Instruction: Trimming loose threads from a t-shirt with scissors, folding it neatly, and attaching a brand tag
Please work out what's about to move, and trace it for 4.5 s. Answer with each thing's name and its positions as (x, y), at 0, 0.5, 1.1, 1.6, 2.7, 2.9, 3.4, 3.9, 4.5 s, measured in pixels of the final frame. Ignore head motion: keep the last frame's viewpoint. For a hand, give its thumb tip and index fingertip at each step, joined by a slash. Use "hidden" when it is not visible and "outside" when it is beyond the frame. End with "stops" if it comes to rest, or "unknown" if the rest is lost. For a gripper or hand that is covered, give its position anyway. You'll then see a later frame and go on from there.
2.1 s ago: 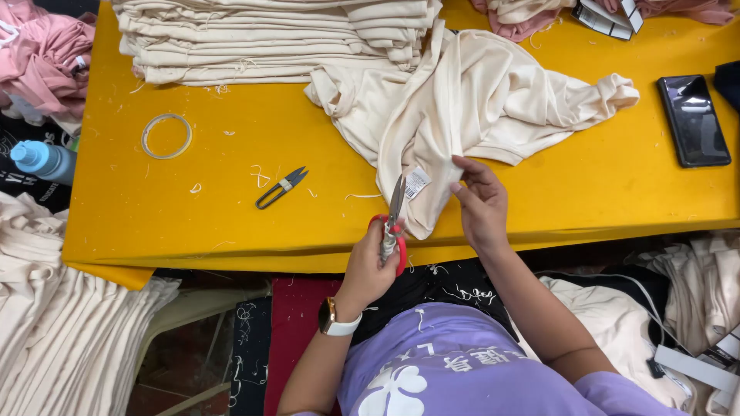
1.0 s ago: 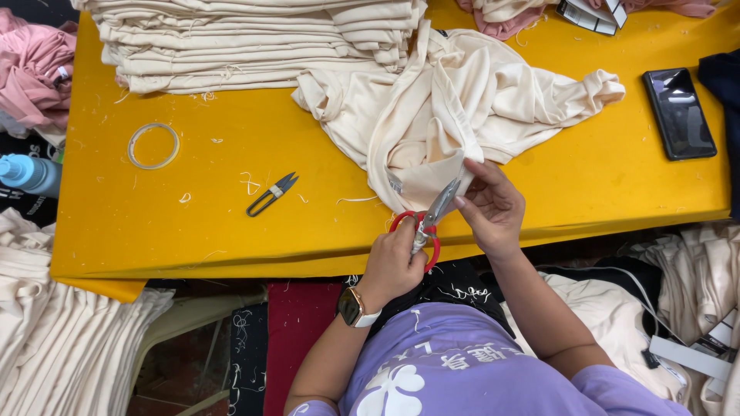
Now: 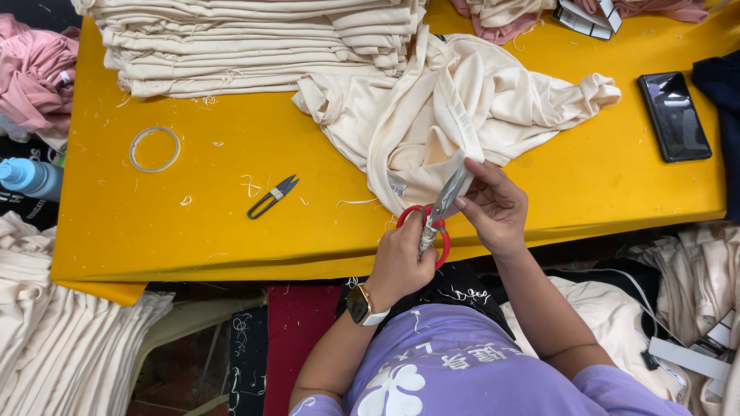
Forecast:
red-handled scissors: (435, 220) (439, 220) (442, 220) (443, 219) (423, 213) (406, 201) (369, 240) (360, 255) (384, 238)
left hand: (428, 246)/(427, 229) (434, 251)/(432, 231) (438, 251)/(435, 232) (441, 250)/(437, 231) (433, 235)/(426, 213) (434, 211)/(417, 196) (392, 258)/(382, 244) (379, 275)/(372, 264) (395, 263)/(386, 242)
right hand: (457, 201)/(471, 165) (460, 200)/(475, 163) (471, 195)/(486, 160) (470, 194)/(486, 160) (459, 201)/(479, 156) (452, 214)/(455, 172) (462, 171)/(461, 123) (429, 189)/(434, 140) (435, 215)/(444, 179)

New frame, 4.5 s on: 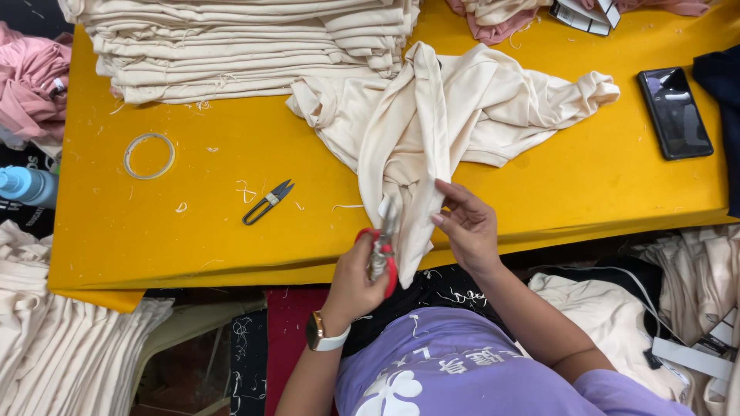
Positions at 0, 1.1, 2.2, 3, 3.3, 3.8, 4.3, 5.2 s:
red-handled scissors: (383, 244) (421, 237) (435, 233) (436, 235) (436, 235) (438, 238) stops
left hand: (394, 269)/(384, 248) (415, 266)/(413, 251) (432, 258)/(430, 243) (431, 262)/(433, 244) (434, 263)/(430, 247) (433, 266)/(434, 249) (442, 261)/(440, 244) (439, 263)/(435, 249)
right hand: (434, 219)/(442, 184) (448, 211)/(462, 173) (460, 210)/(472, 175) (466, 206)/(475, 180) (465, 204)/(477, 174) (472, 202)/(478, 181) (466, 209)/(485, 170) (468, 208)/(484, 176)

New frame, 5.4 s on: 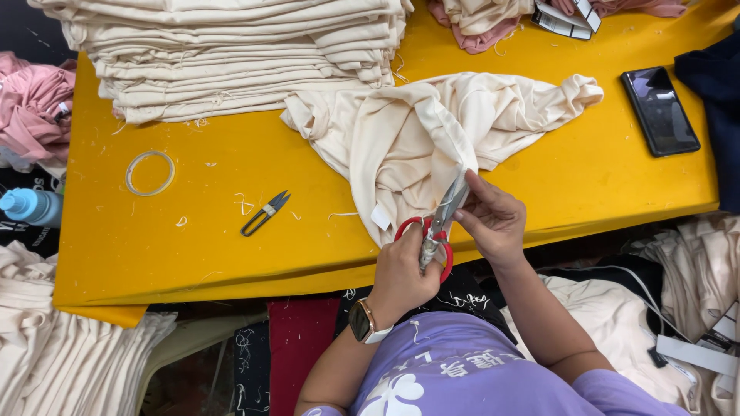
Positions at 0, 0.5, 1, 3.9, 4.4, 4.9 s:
red-handled scissors: (435, 232) (433, 231) (431, 233) (238, 206) stops
cream t-shirt: (429, 140) (429, 140) (428, 140) (428, 151) (424, 149) (417, 149)
right hand: (453, 216)/(470, 177) (452, 213)/(468, 174) (452, 210)/(467, 175) (533, 141)/(527, 141) (516, 86)/(514, 83) (497, 87)/(496, 88)

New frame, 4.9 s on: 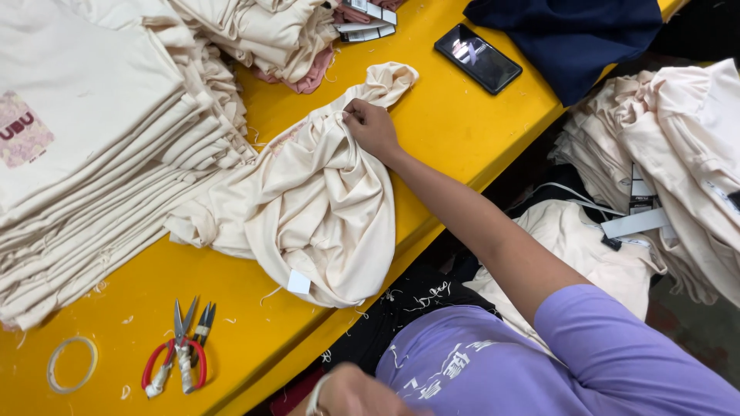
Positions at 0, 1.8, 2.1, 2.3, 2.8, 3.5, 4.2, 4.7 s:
cream t-shirt: (312, 199) (240, 128) (202, 127) (241, 161) (301, 213) (273, 148) (282, 152) (273, 171)
right hand: (343, 114)/(345, 115) (449, 41)/(436, 44) unknown

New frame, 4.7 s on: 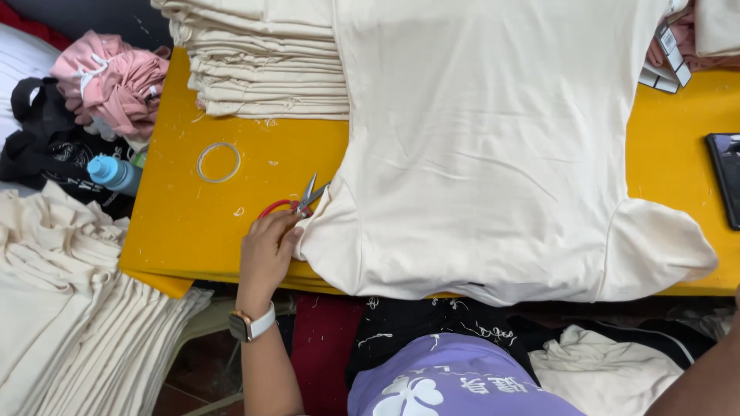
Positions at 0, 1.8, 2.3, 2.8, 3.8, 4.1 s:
cream t-shirt: (486, 144) (471, 147) outside (478, 199) (483, 203) (501, 239)
left hand: (297, 227)/(295, 219) (216, 157)/(208, 162) outside (224, 109)/(180, 90) (348, 271)/(327, 265) (298, 293)/(283, 276)
right hand: (679, 242)/(691, 240) outside outside outside (626, 281)/(644, 279) (722, 260)/(739, 248)

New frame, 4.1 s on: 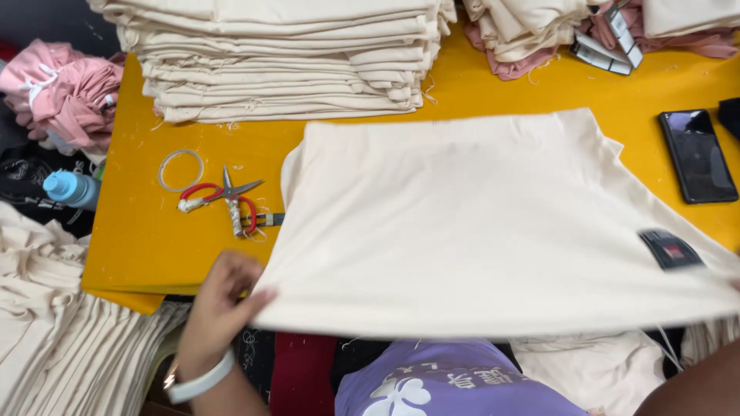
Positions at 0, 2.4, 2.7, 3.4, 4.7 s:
cream t-shirt: (474, 225) outside outside hidden hidden
cream t-shirt: (590, 372) (590, 372) (590, 372) (590, 372) (615, 402)
left hand: (270, 293)/(253, 277) (71, 414)/(62, 406) (335, 293)/(341, 283) (517, 360)/(518, 352) (545, 403)/(577, 372)

